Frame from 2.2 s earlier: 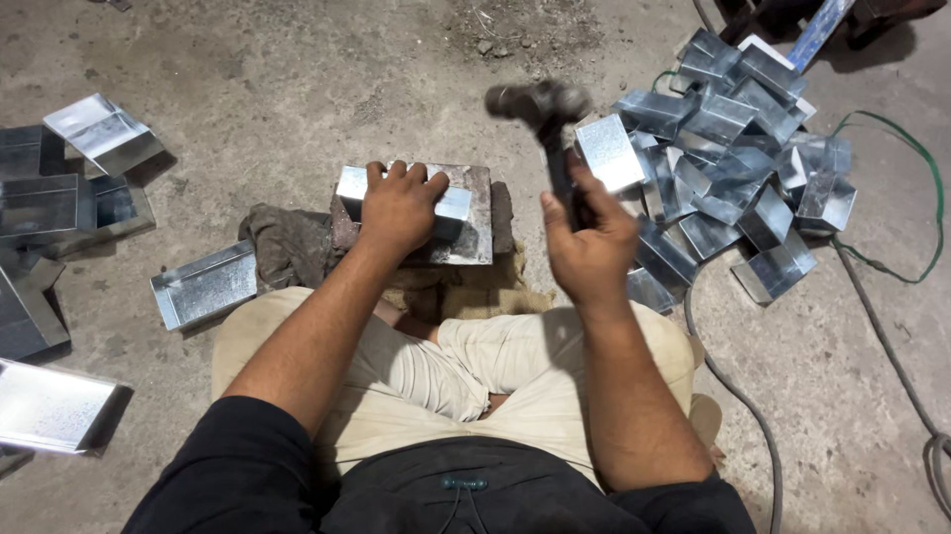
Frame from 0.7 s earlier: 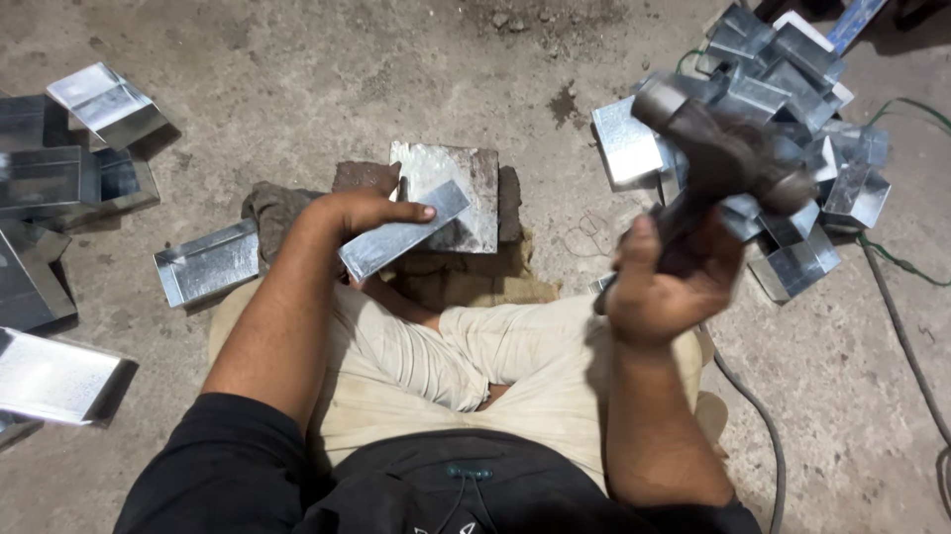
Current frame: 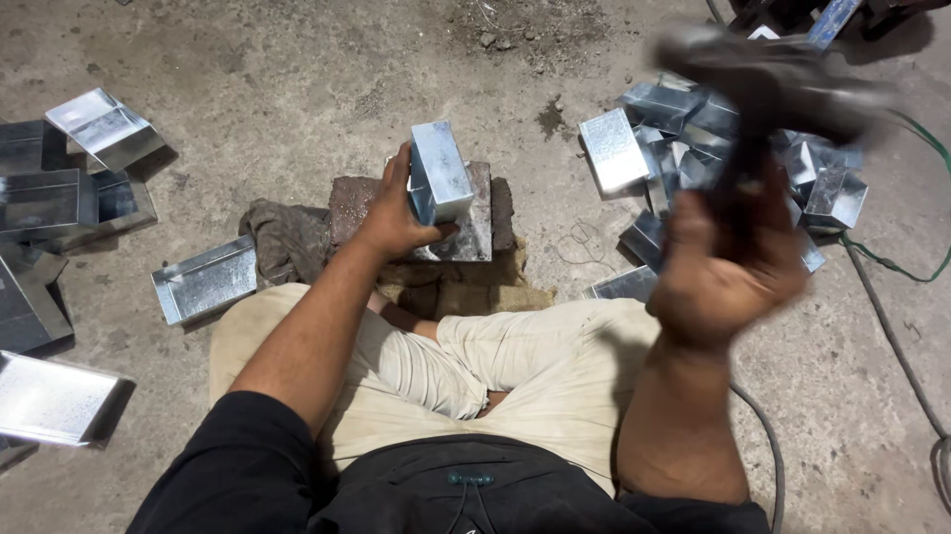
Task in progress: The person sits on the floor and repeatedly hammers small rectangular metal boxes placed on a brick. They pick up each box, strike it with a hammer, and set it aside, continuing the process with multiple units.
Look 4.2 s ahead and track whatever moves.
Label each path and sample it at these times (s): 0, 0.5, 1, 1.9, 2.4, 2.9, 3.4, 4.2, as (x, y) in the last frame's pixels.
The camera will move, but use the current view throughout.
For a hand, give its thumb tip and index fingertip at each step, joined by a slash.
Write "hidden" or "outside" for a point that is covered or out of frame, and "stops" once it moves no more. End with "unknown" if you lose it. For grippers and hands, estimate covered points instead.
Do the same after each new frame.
ball-peen hammer: (747, 148) (578, 188) (576, 201) (560, 229) (544, 220) (506, 203) (532, 207) (590, 177)
rectangular sheet-metal box: (440, 175) (445, 162) (416, 216) (413, 214) (403, 212) (398, 214) (408, 215) (403, 206)
left hand: (454, 234)/(409, 132) (450, 225)/(407, 131) (428, 218)/(396, 154) (442, 245)/(405, 167) (430, 214)/(394, 171) (413, 234)/(406, 173) (410, 253)/(420, 187) (402, 200)/(412, 190)
right hand: (694, 195)/(747, 160) (564, 234)/(583, 207) (568, 234)/(587, 199) (548, 234)/(559, 217) (534, 239)/(544, 213) (503, 224)/(512, 200) (521, 224)/(535, 199) (573, 217)/(591, 202)

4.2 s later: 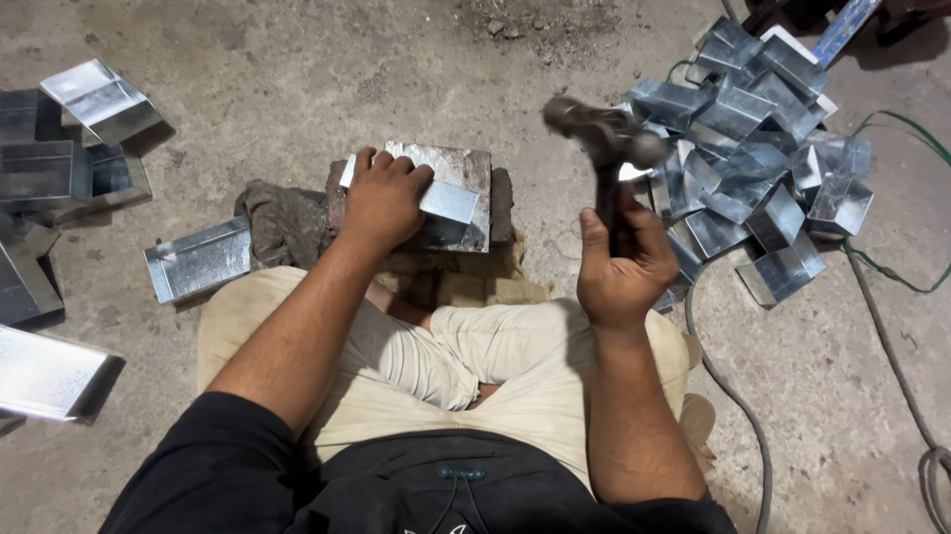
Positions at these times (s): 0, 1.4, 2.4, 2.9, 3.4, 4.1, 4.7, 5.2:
ball-peen hammer: (606, 178) (593, 127) (542, 208) (497, 196) (502, 238) (505, 229) (500, 249) (500, 254)
rectangular sheet-metal box: (412, 197) (420, 196) (406, 210) (411, 205) (408, 205) (387, 226) (414, 222) (462, 232)
left hand: (411, 191)/(421, 182) (412, 192)/(435, 169) (419, 202)/(417, 169) (411, 257)/(414, 169) (408, 250)/(410, 164) (400, 218)/(383, 214) (428, 269)/(411, 161) (454, 294)/(495, 187)
right hand: (587, 218)/(606, 203) (580, 167)/(610, 129) (535, 225)/(550, 197) (495, 210)/(499, 183) (501, 248)/(505, 222) (495, 246)/(505, 213) (497, 262)/(502, 237) (481, 269)/(483, 239)

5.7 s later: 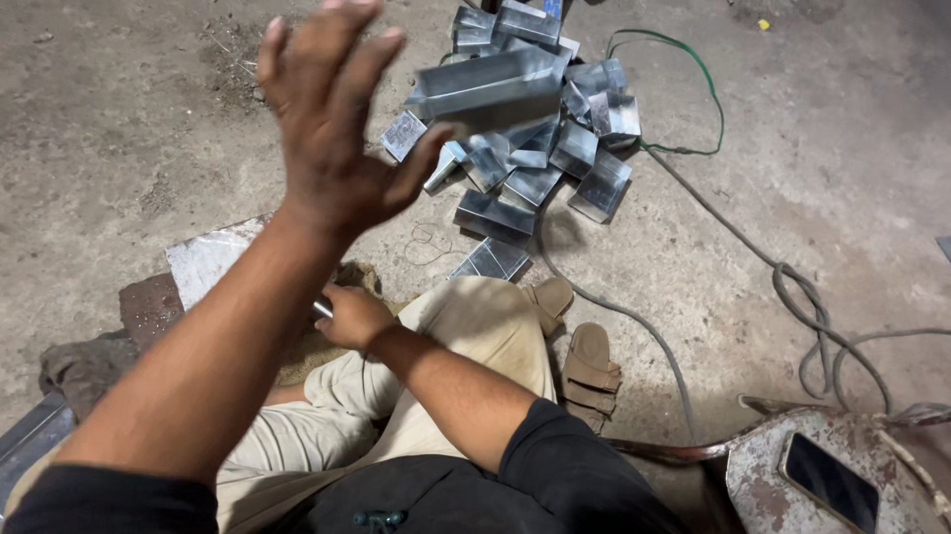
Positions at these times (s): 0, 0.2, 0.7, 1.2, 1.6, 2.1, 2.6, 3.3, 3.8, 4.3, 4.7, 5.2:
ball-peen hammer: (322, 309) (317, 300) (346, 270) (342, 256) (324, 262) (325, 275) (324, 241) (282, 257) (286, 286) (277, 266) (282, 270) (427, 181)
rectangular sheet-metal box: (487, 89) (504, 145) stops
rectangular sheet-metal box: outside outside outside outside outside outside (135, 299) (128, 298) (130, 304) (142, 313) (142, 315) (134, 337)
left hand: (437, 141)/(397, 40) (327, 207)/(280, 152) outside outside outside (41, 369)/(39, 352) (231, 331)/(177, 249) (226, 337)/(183, 255) (232, 337)/(185, 256) (235, 345)/(198, 262) (236, 344)/(198, 263) (191, 306)/(170, 293)
right hand: (320, 325)/(316, 292) (320, 319)/(308, 287) (362, 289)/(361, 269) (361, 284)/(357, 255) (342, 287)/(337, 257) (336, 300)/(332, 266) (332, 279)/(335, 234) (309, 290)/(293, 254) (299, 308)/(281, 273) (300, 287)/(284, 255) (299, 291)/(288, 260) (356, 214)/(358, 190)

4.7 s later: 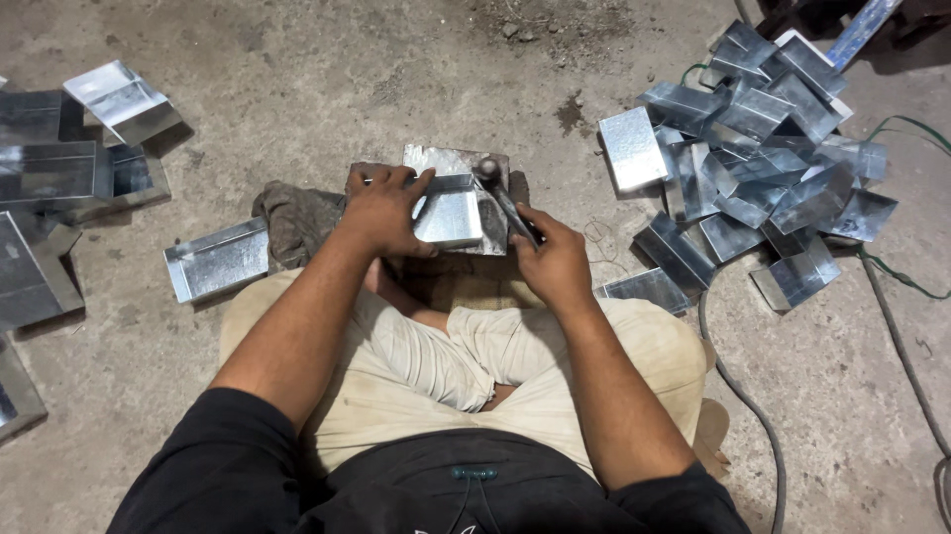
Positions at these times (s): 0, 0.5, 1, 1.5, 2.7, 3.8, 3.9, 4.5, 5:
ball-peen hammer: (510, 211) (822, 218) (566, 178) (546, 207) (553, 186) (533, 229) (536, 233) (634, 134) (465, 131)
rectangular sheet-metal box: (425, 209) (400, 223) (399, 222) (423, 213) (450, 159) (437, 195) (435, 204) (465, 171) (469, 174)
left hand: (430, 255)/(429, 168) (413, 205)/(384, 181) (412, 206)/(392, 179) (430, 224)/(399, 147) (457, 220)/(417, 128) (441, 237)/(427, 154) (441, 219)/(419, 157) (440, 177)/(429, 135) (449, 183)/(437, 150)
right hand: (515, 237)/(519, 204) (688, 211)/(720, 191) (558, 233)/(575, 206) (544, 242)/(562, 196) (555, 234)/(566, 199) (531, 251)/(539, 219) (536, 254)/(542, 225) (627, 182)/(646, 137) (487, 171)/(482, 128)

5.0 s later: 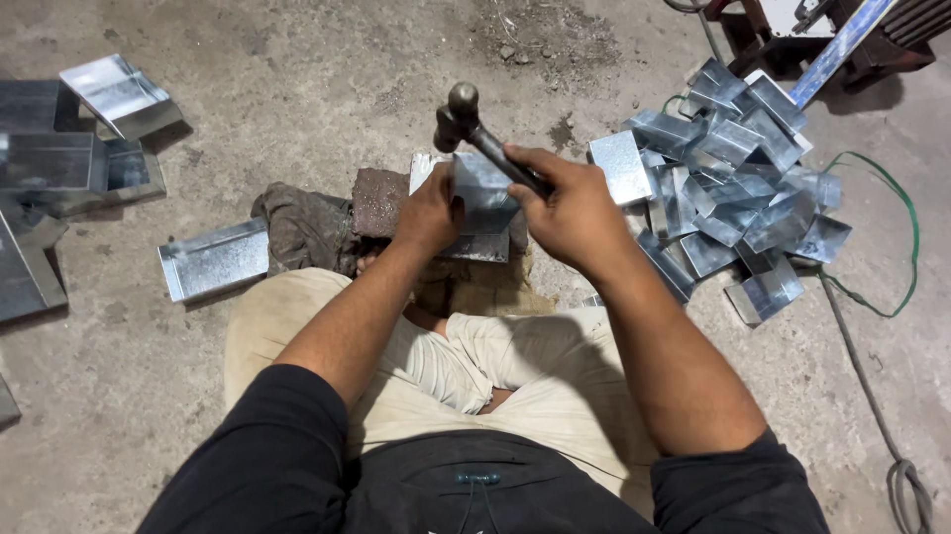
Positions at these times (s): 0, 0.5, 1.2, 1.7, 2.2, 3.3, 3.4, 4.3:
ball-peen hammer: (495, 153) (488, 166) (561, 253) (593, 225) (500, 246) (508, 262) (505, 263) (488, 162)
rectangular sheet-metal box: (484, 193) (480, 197) (435, 198) (434, 192) (431, 193) (417, 196) (423, 201) (469, 198)
left hand: (457, 201)/(448, 169) (455, 207)/(447, 174) (450, 208)/(451, 174) (399, 195)/(395, 166) (402, 195)/(400, 170) (445, 208)/(460, 207) (436, 197)/(457, 194) (442, 196)/(443, 166)
right hand: (513, 191)/(511, 151) (516, 187)/(513, 147) (546, 272)/(556, 253) (576, 267)/(603, 242) (506, 275)/(513, 242) (508, 288)/(517, 255) (510, 290)/(516, 257) (494, 192)/(493, 147)

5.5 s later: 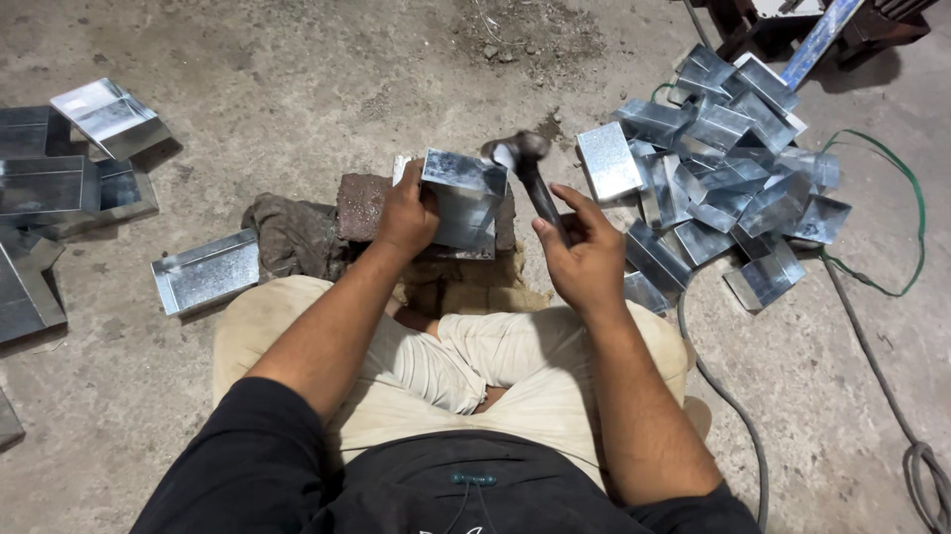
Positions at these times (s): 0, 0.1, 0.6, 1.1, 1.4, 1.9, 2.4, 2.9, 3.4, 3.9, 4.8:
ball-peen hammer: (538, 193) (555, 207) (557, 190) (527, 214) (545, 211) (538, 216) (553, 223) (658, 176) (592, 155) (533, 108) (558, 204)
rectangular sheet-metal box: (462, 196) (471, 195) (415, 188) (414, 204) (411, 208) (416, 204) (404, 225) (403, 197) (464, 196) (477, 189) (458, 237)
left hand: (429, 189)/(434, 158) (433, 188)/(441, 159) (435, 186)/(445, 177) (430, 186)/(441, 175) (435, 199)/(418, 162) (439, 208)/(409, 161) (392, 191)/(398, 172) (429, 194)/(439, 185) (424, 196)/(434, 160) (441, 201)/(435, 161) (445, 205)/(443, 187)
right hand: (538, 224)/(551, 189) (549, 231)/(568, 194) (547, 217)/(560, 200) (525, 232)/(533, 207) (540, 238)/(551, 210) (536, 239)/(545, 211) (542, 238)/(555, 214) (621, 215)/(646, 195) (589, 194)/(608, 148) (502, 185)/(493, 152) (539, 226)/(555, 199)

